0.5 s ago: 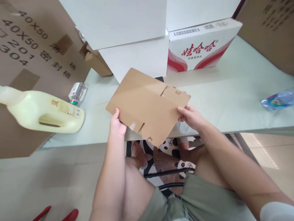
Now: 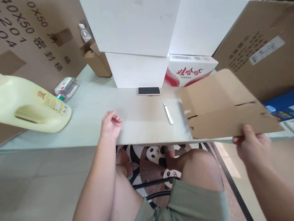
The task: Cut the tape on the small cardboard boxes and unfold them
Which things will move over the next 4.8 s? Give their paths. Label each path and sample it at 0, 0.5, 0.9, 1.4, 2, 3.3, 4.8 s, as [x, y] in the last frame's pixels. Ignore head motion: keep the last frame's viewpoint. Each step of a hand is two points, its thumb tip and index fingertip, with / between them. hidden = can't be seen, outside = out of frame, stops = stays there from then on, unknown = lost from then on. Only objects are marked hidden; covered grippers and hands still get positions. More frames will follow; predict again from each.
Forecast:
small brown cardboard box: [224, 106] [215, 78] stops
small brown cardboard box: [97, 61] [97, 61] [97, 61] [97, 61] [98, 67] [148, 111] [145, 102]
left hand: [115, 111]/[110, 116] [114, 110]/[116, 114] [102, 111]/[106, 115] [95, 113]/[95, 116] [87, 114]/[86, 116] [125, 109]/[130, 107] [124, 111]/[127, 112]

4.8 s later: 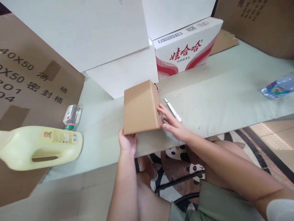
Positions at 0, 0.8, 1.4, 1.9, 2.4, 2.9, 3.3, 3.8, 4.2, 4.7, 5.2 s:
small brown cardboard box: [142, 108] [154, 107] [145, 116] [147, 117] [147, 117] [146, 117] [146, 116] stops
white utility knife: [173, 110] [173, 110] [173, 110] [172, 109] [165, 110] [181, 106] [176, 135] [174, 136] [180, 135] [179, 130] [183, 133]
left hand: [122, 126]/[126, 125] [139, 124]/[144, 124] [135, 131]/[135, 121] [137, 132]/[140, 121] [138, 132]/[140, 121] [136, 132]/[140, 121] [137, 132]/[140, 121] [136, 134]/[141, 121] stops
right hand: [163, 123]/[157, 108] [178, 123]/[168, 116] [162, 132]/[160, 129] [172, 117]/[170, 111] [173, 117]/[165, 111] [175, 113]/[173, 103] [167, 134]/[167, 139] [165, 132]/[170, 142] [171, 128]/[171, 140] [172, 122]/[170, 134] [173, 124]/[173, 137]

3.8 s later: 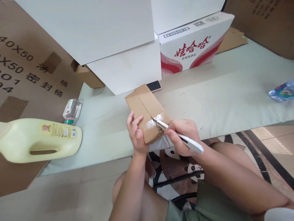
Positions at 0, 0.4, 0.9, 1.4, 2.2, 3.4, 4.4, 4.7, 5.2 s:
small brown cardboard box: [147, 113] [147, 113] [146, 112] [146, 113] [147, 114] [149, 107] [144, 104] stops
white utility knife: [178, 136] [185, 133] [189, 128] [189, 131] [176, 110] [179, 110] stops
left hand: [138, 131]/[142, 118] [136, 131]/[141, 118] [135, 131]/[141, 118] [136, 131]/[141, 119] [135, 130]/[140, 118] [132, 128]/[130, 116] [131, 120]/[127, 117] stops
right hand: [169, 131]/[174, 141] [175, 127]/[175, 139] [176, 121]/[174, 133] [178, 123]/[176, 136] [172, 116]/[171, 107] [166, 122]/[163, 124] [167, 123]/[165, 120] stops

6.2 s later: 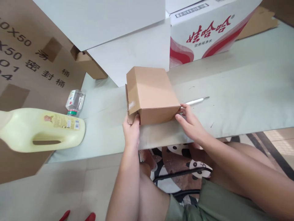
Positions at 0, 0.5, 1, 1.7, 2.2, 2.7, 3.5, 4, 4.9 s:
small brown cardboard box: [152, 96] [153, 96] [157, 88] [166, 96] [166, 94] [142, 99] [157, 99] [156, 97] [163, 100]
left hand: [139, 114]/[136, 111] [135, 115]/[134, 115] [165, 132]/[151, 115] [184, 133]/[170, 121] [150, 122]/[145, 115] unknown
right hand: [175, 115]/[177, 107] [182, 108]/[182, 107] [182, 106]/[172, 107] [175, 116]/[169, 117] [175, 114]/[168, 119] [175, 113]/[170, 114] [175, 118]/[173, 112] [176, 112]/[184, 108] [194, 100]/[185, 105]

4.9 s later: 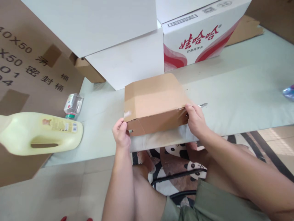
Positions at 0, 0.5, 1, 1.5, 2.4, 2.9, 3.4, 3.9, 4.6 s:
right hand: [185, 103]/[178, 107] [185, 104]/[180, 109] [184, 104]/[179, 109] [184, 104]/[179, 109] [184, 104]/[180, 110] [183, 105]/[183, 113] stops

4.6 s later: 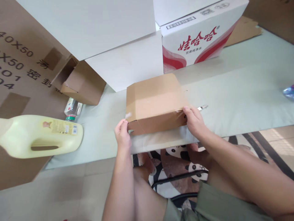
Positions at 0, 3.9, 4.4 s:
small brown cardboard box: [156, 104] hidden [154, 134]

